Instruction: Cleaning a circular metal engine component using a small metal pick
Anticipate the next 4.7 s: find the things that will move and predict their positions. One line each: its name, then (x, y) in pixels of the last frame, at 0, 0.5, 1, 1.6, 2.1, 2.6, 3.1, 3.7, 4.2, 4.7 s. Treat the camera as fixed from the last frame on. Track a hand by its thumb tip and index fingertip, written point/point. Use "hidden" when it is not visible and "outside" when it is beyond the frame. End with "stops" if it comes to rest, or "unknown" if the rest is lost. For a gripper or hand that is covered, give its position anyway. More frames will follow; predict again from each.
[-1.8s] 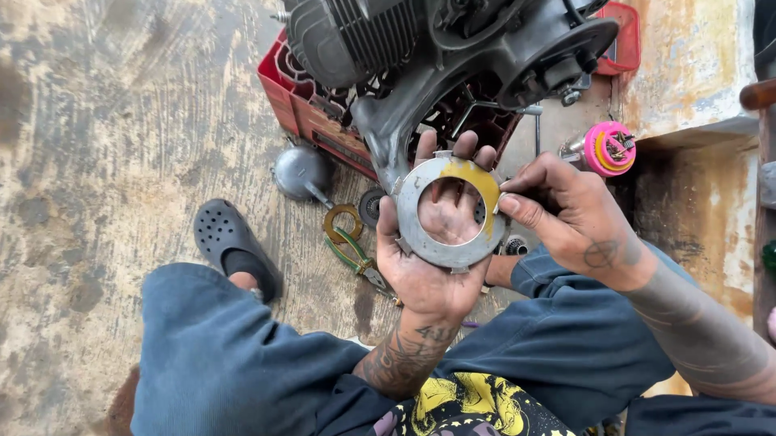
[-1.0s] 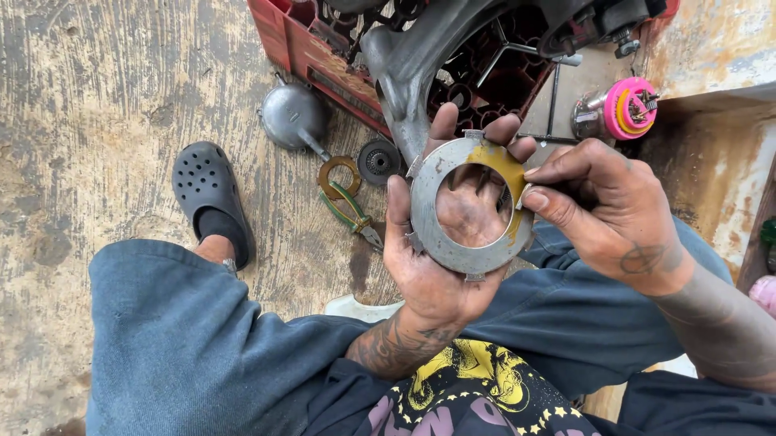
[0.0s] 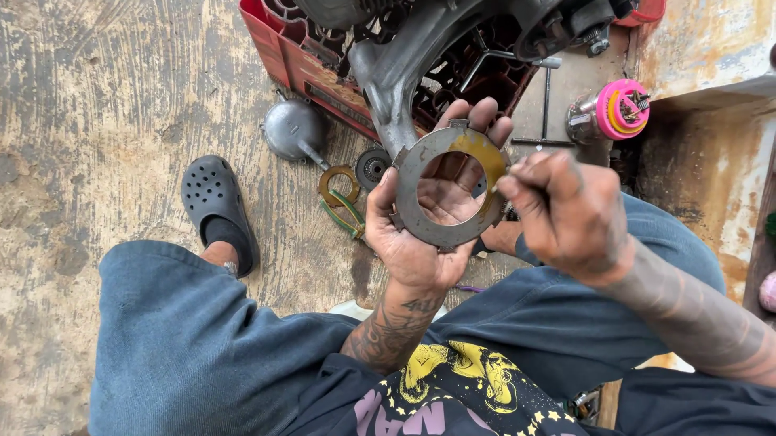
small thin metal pick: (498, 187) (481, 211) (501, 198) (485, 212) (495, 192) (482, 207) (484, 204) (482, 209) (494, 188) (480, 216)
left hand: (393, 173)/(462, 105) (384, 178)/(454, 107) (394, 181)/(462, 114) (387, 183)/(451, 119) (387, 178)/(455, 119) (386, 179)/(452, 118) (393, 178)/(456, 119) (390, 179)/(453, 121) (394, 176)/(455, 118) (389, 179)/(451, 123)
right hand: (507, 183)/(529, 176) (488, 214)/(503, 202) (511, 198)/(527, 186) (493, 212)/(512, 204) (503, 190)/(521, 180) (489, 203)/(508, 197) (492, 200)/(522, 195) (490, 206)/(507, 197) (503, 183)/(524, 174) (485, 213)/(505, 205)

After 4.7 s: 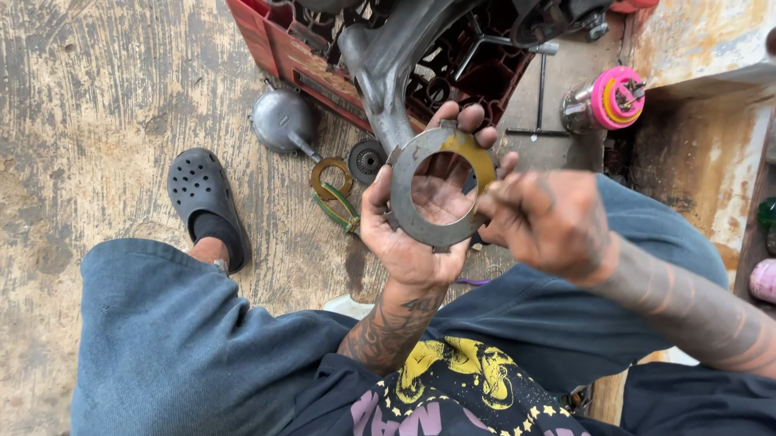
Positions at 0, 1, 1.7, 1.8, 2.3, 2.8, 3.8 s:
small thin metal pick: (479, 208) (480, 199) (476, 212) (490, 183) (474, 210) (483, 196) (476, 215)
right hand: (484, 206)/(504, 197) (486, 196)/(509, 190) (478, 213)/(498, 202) (497, 181)/(520, 169) (479, 213)/(495, 201) (492, 189)/(516, 189) (480, 215)/(499, 205)

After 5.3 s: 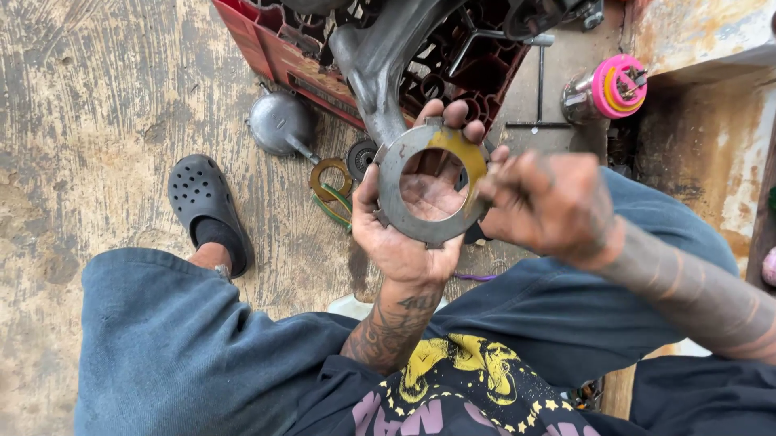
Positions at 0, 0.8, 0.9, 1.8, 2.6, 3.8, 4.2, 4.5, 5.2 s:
small thin metal pick: (478, 190) (474, 204) (476, 188) (465, 208) (473, 189) (483, 181) (475, 196) (479, 185) (460, 217)
right hand: (485, 190)/(514, 189) (476, 203)/(495, 194) (482, 186)/(510, 180) (471, 208)/(488, 195) (479, 187)/(507, 178) (488, 178)/(514, 170) (483, 190)/(508, 191) (484, 179)/(509, 173) (466, 222)/(483, 208)

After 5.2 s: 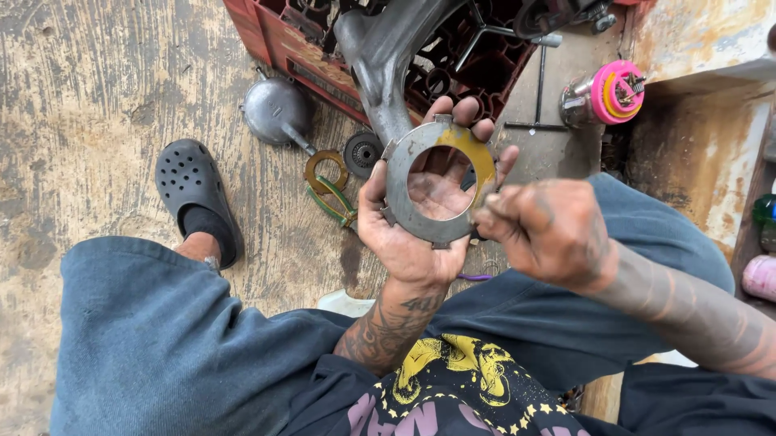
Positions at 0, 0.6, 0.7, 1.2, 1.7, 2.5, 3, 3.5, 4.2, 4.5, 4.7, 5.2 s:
tabbed metal clutch plate ring with yellow patch: (440, 182) (441, 180) (441, 181) (442, 182) (441, 182) (443, 185) (437, 184) (437, 183) (436, 185) (433, 186) (431, 185) (425, 187)
small thin metal pick: (473, 217) (482, 208) (486, 202) (489, 191) (474, 216) (482, 201) (471, 214) (482, 192) (482, 190) (472, 209) (468, 218) (473, 211)
left hand: (382, 167)/(446, 103) (379, 166)/(445, 105) (381, 166)/(447, 104) (382, 169)/(446, 105) (382, 169)/(445, 106) (385, 169)/(448, 106) (377, 172)/(439, 106) (379, 172)/(433, 105) (376, 184)/(426, 108) (374, 185)/(423, 107) (369, 188)/(420, 108) (363, 189)/(412, 110)
right hand: (479, 223)/(498, 209) (487, 211)/(502, 197) (488, 206)/(511, 198) (494, 189)/(522, 187) (479, 220)/(497, 210) (488, 198)/(511, 194) (474, 220)/(494, 208) (488, 189)/(512, 185) (489, 188)/(515, 185) (477, 213)/(497, 200) (474, 221)/(494, 212) (480, 215)/(503, 209)

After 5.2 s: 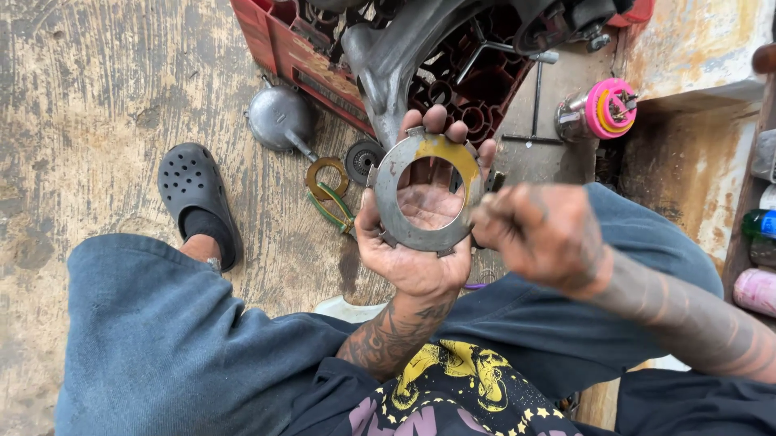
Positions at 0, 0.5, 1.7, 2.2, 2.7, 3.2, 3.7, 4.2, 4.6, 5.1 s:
small thin metal pick: (472, 217) (478, 193) (472, 215) (475, 203) (465, 228) (480, 201) (463, 230) (474, 207) (472, 212) (462, 232)
right hand: (478, 221)/(501, 214) (485, 189)/(509, 187) (477, 214)/(504, 206) (480, 202)/(509, 198) (472, 229)/(490, 219) (486, 199)/(510, 191) (468, 232)/(483, 221) (482, 205)/(504, 197) (481, 212)/(504, 207) (467, 233)/(485, 223)

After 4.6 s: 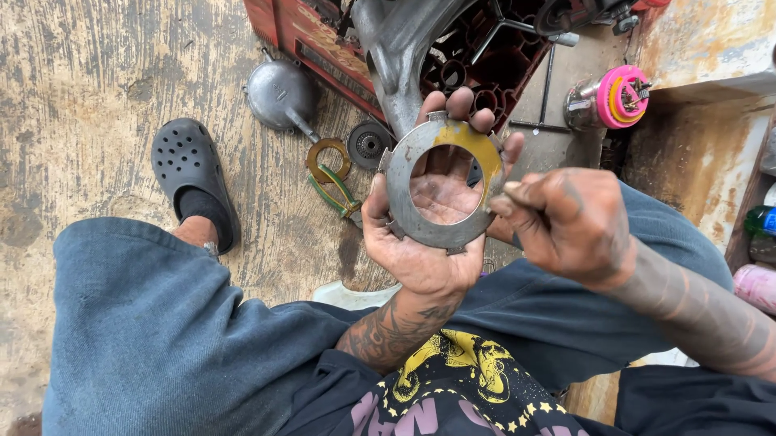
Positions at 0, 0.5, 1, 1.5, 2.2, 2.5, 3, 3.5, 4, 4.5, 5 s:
tabbed metal clutch plate ring with yellow patch: (444, 183) (446, 187) (470, 207) (497, 218) (550, 212) (572, 253) (589, 274) (619, 312) (503, 344) (476, 306) (505, 262)
small thin metal pick: (491, 206) (479, 226) (591, 223) (663, 220) hidden hidden hidden hidden (739, 233) (700, 162) (571, 209)
left hand: (380, 182)/(438, 102) (381, 183)/(441, 103) (399, 185)/(486, 110) (425, 206)/(499, 118) (505, 195)/(560, 132) (531, 225)/(605, 178) (560, 249)/(631, 205) (595, 286)/(673, 231) (432, 365)/(536, 226) (362, 323)/(473, 180) (433, 265)/(506, 149)
right hand: (500, 206)/(526, 201) (485, 227)/(505, 218) outside (687, 217)/(687, 214) (580, 243)/(596, 198) (621, 208)/(625, 154) (640, 277)/(676, 243) outside (740, 240)/(762, 234) (775, 175)/outside (587, 230)/(583, 209)

